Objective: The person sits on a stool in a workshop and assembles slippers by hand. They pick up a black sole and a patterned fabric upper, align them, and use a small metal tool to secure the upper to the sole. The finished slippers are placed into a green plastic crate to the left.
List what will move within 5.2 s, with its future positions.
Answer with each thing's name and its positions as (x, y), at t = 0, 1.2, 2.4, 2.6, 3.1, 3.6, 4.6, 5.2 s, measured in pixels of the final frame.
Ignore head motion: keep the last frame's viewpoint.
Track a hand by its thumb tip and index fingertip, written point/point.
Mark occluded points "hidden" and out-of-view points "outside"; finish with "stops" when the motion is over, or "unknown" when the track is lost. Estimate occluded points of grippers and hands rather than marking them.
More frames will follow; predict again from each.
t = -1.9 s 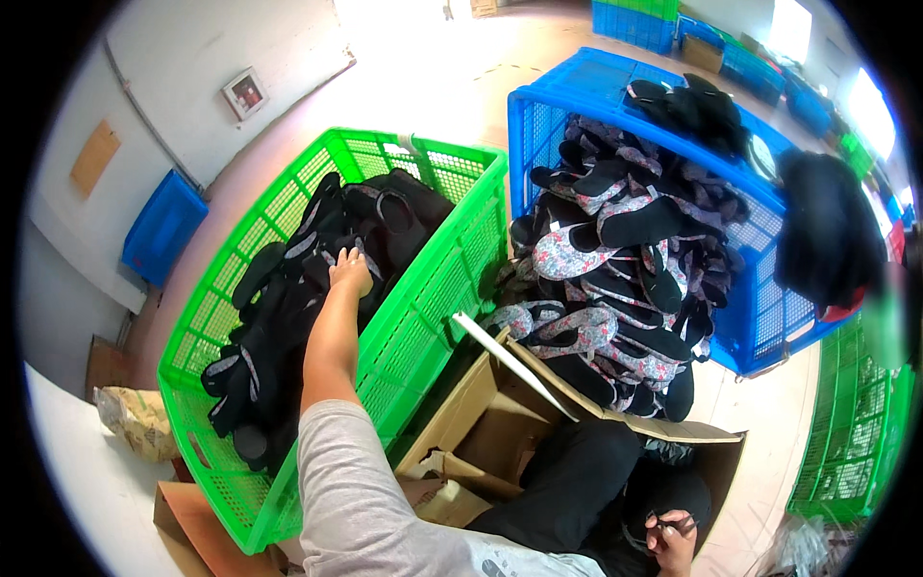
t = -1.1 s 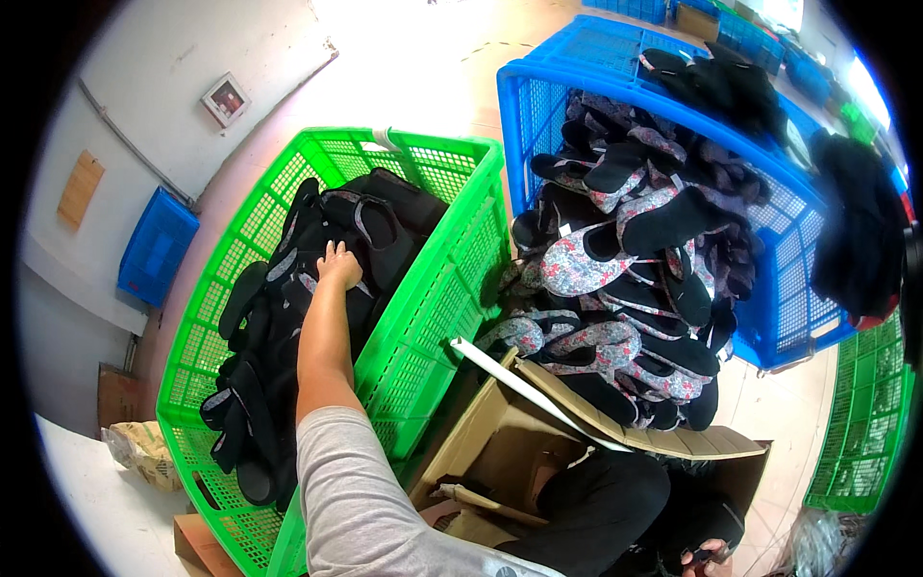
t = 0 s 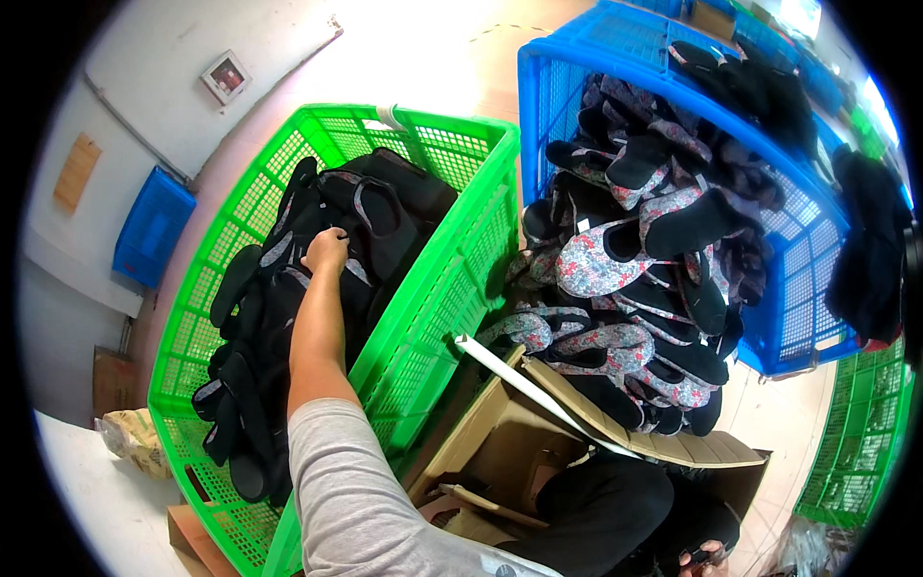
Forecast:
floral slipper with black sole: (606, 258) (609, 273) (543, 569) (559, 576) outside outside stops
small metal thread snips: (702, 557) (700, 562) (637, 551) (643, 552) (674, 560) (676, 559) (672, 550) (675, 551)
left hand: (346, 242)/(343, 235) (594, 282)/(581, 249) outside/(510, 548) outside/(555, 552) outside/(626, 563) outside/(624, 565) (658, 553)/(648, 555) (628, 560)/(627, 556)
right hand: (705, 554)/(684, 560) (696, 567)/(683, 557) (614, 560)/(629, 540) (617, 559)/(632, 550) (648, 562)/(654, 555) (657, 561)/(659, 552) (649, 555)/(654, 547) (651, 553)/(656, 547)

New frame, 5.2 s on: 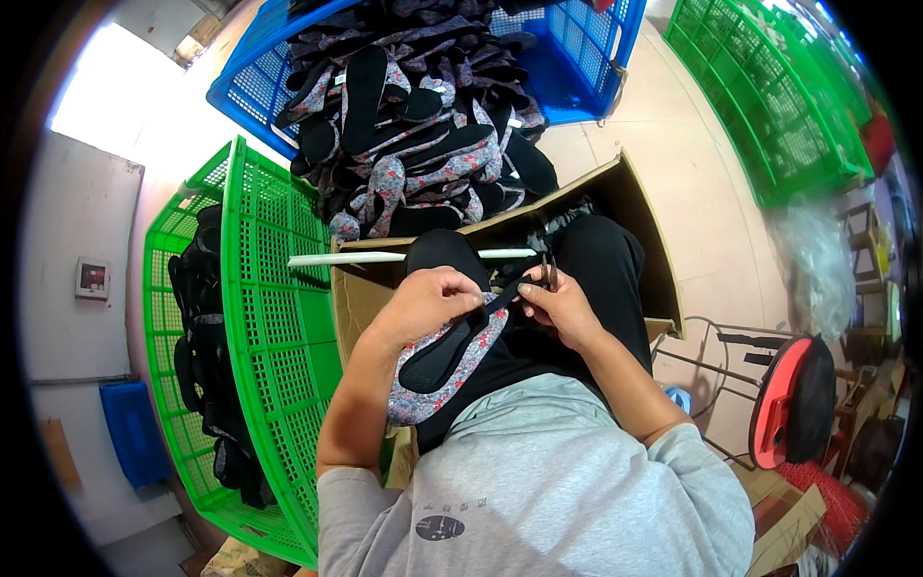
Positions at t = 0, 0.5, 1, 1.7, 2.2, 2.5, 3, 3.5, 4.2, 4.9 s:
small metal thread snips: (549, 273) (559, 269) (522, 324) (507, 307) (497, 299) (496, 298) (495, 297) (497, 296) (509, 293) (502, 295)
left hand: (476, 301)/(477, 299) (497, 309)/(487, 303) (496, 284)/(493, 287) (497, 279)/(496, 284) (500, 279)/(500, 284) (500, 279)/(502, 286) (502, 278)/(504, 285) (504, 278)/(505, 283) (490, 295)/(497, 283) (464, 290)/(460, 295)
right hand: (521, 289)/(526, 282) (530, 280)/(529, 271) (543, 318)/(521, 315) (506, 312)/(508, 314) (503, 301)/(503, 309) unknown

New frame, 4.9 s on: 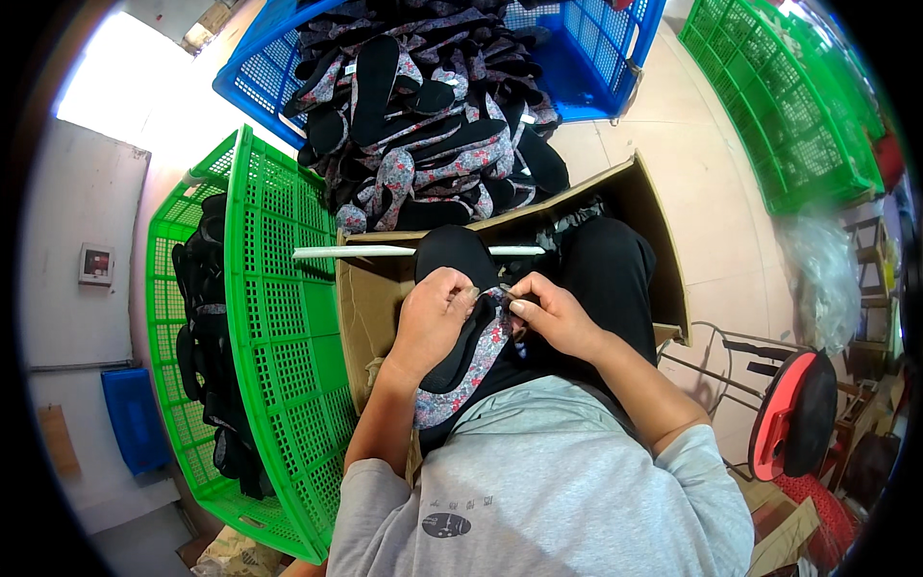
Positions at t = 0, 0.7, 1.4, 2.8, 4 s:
floral slipper with black sole: (460, 361) (463, 365) (464, 357) (467, 363) (461, 327)
small metal thread snips: (511, 297) (499, 298) (520, 328) (508, 327) (529, 266)
left hand: (472, 291)/(467, 296) (477, 286)/(472, 287) (483, 311)/(504, 294) (487, 317)/(490, 304) (462, 314)/(462, 308)
right hand: (514, 304)/(511, 302) (502, 312)/(511, 293) (521, 336)/(517, 325) (515, 323)/(510, 323) (522, 291)/(527, 255)

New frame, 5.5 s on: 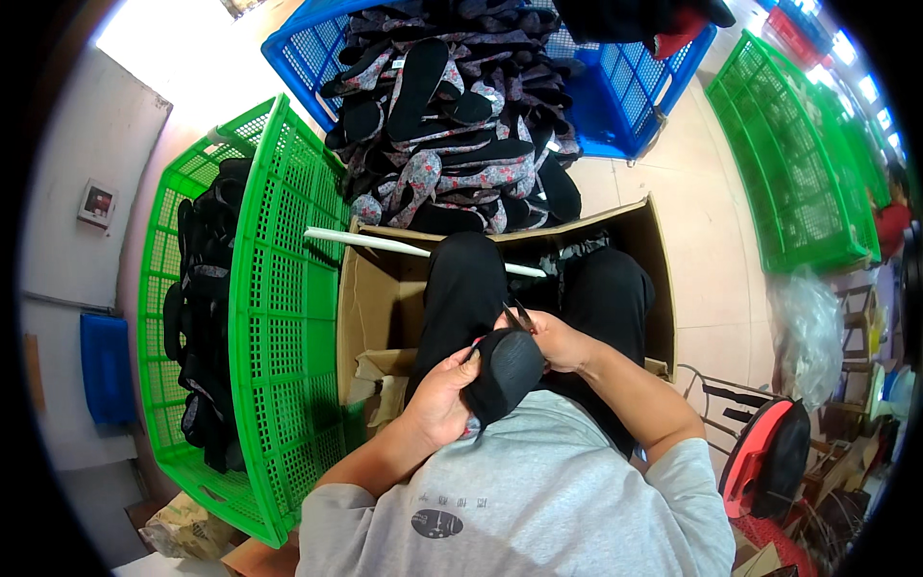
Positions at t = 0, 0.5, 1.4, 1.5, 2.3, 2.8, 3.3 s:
floral slipper with black sole: (503, 374) (515, 369) (475, 365) stops
left hand: (481, 349)/(500, 344) (510, 353)/(531, 336) (501, 309)/(491, 295) (499, 311)/(490, 300) (454, 300)/(452, 290) (444, 304)/(440, 292) (465, 303)/(466, 276)
right hand: (506, 347)/(498, 337) (493, 319)/(490, 328) (500, 331)/(512, 308) (499, 332)/(513, 315) (510, 329)/(522, 323) stops

